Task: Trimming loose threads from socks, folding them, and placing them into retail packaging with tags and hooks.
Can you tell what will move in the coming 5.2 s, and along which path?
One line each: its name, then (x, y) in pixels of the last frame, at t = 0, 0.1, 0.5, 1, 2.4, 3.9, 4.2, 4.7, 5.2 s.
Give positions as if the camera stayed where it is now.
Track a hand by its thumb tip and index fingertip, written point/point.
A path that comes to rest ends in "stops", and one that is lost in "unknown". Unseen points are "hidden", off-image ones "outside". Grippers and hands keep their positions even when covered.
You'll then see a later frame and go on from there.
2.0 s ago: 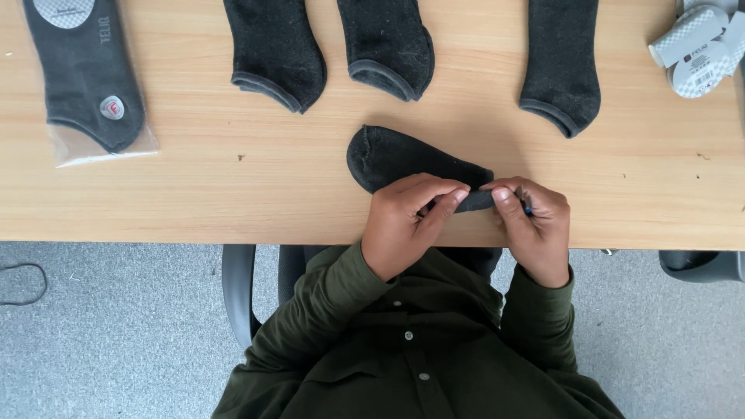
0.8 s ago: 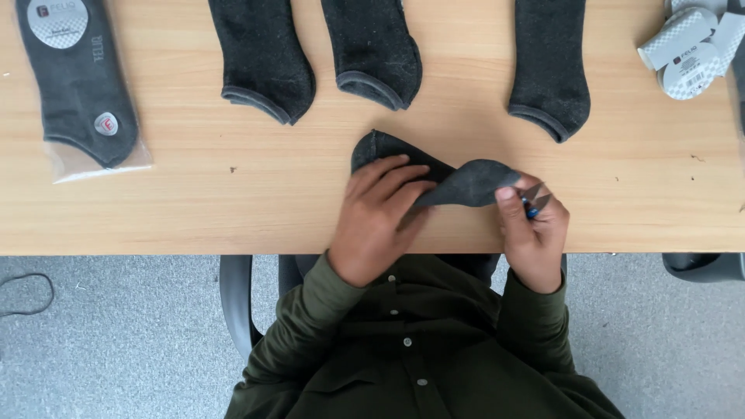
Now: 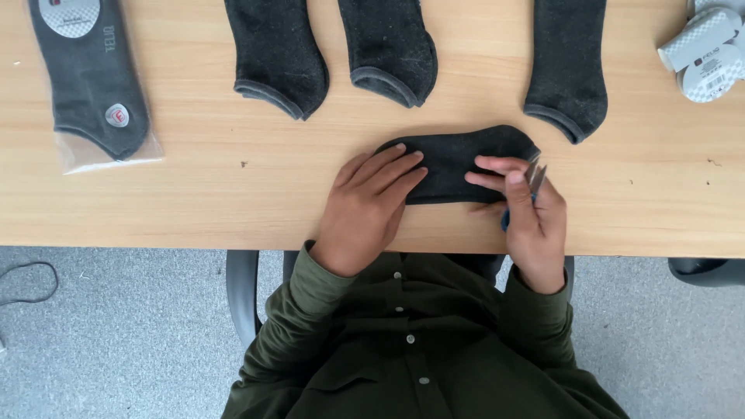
black ankle sock: (452, 166) (452, 165) (452, 159) (449, 153) (444, 164) (451, 168) (432, 183) (437, 183) (438, 172)
blue-handled thread snips: (527, 189) (542, 183) (531, 193) (535, 194) (501, 172) (533, 168) (531, 182) (567, 206) (519, 207)
left hand: (403, 188)/(426, 171) (402, 190)/(425, 171) (415, 202)/(435, 183) (469, 190)/(471, 178) (369, 199)/(381, 158) (405, 178)/(390, 140) (372, 183)/(375, 147) (386, 209)/(401, 212) (409, 196)/(419, 169)
right hand: (518, 169)/(489, 159) (537, 165)/(505, 156) (514, 176)/(494, 166) (516, 176)/(495, 166) (512, 167)/(501, 152) (506, 155)/(530, 136) (501, 176)/(527, 168) (537, 199)/(527, 193) (511, 191)/(486, 184)

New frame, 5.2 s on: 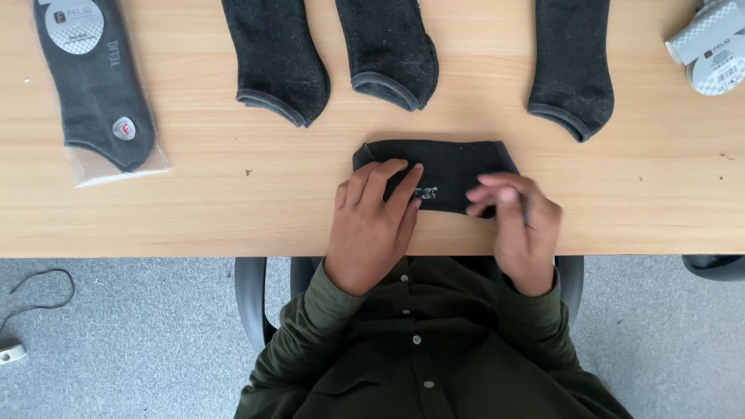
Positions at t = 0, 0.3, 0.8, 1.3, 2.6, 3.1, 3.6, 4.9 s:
black ankle sock: (440, 175) (440, 173) (461, 178) (458, 175) (452, 202) (443, 215) (457, 192) (455, 184)
blue-handled thread snips: (524, 207) (534, 190) (533, 186) (536, 183) (526, 221) (501, 196) (489, 240) (486, 230)
left hand: (412, 199)/(421, 171) (426, 198)/(425, 179) (458, 156)/(456, 149) (451, 146)/(453, 146) (422, 208)/(406, 179) (398, 204)/(401, 186) (426, 235)/(431, 204) (425, 230)/(433, 211)
right hand: (515, 191)/(489, 184) (521, 172)/(489, 171) (520, 168)/(487, 167) (523, 167)/(491, 164) (475, 205)/(485, 180) (462, 185)/(459, 186) (437, 225)/(453, 206) (449, 212)/(452, 213)

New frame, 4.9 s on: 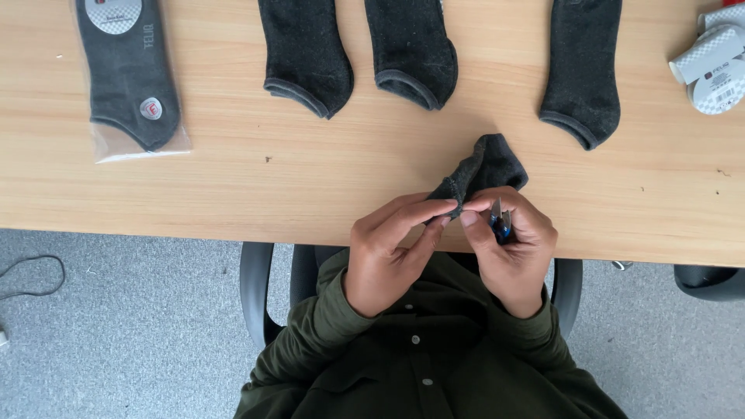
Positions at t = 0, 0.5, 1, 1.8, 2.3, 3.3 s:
black ankle sock: (477, 175) (475, 175) (454, 203) (463, 184) (477, 172) (472, 174)
blue-handled thread snips: (501, 223) (496, 218) (500, 200) (503, 224) (456, 209) (454, 214)
left hand: (443, 219)/(454, 200) (437, 219)/(447, 191) (412, 213)/(439, 236) (399, 198)/(409, 181) (393, 183)/(421, 172) (411, 216)/(419, 183)
right hand: (466, 204)/(468, 206) (468, 205)/(465, 210) (465, 201)/(468, 165) (478, 209)/(452, 207) (427, 203)/(432, 184) (427, 203)/(428, 201)

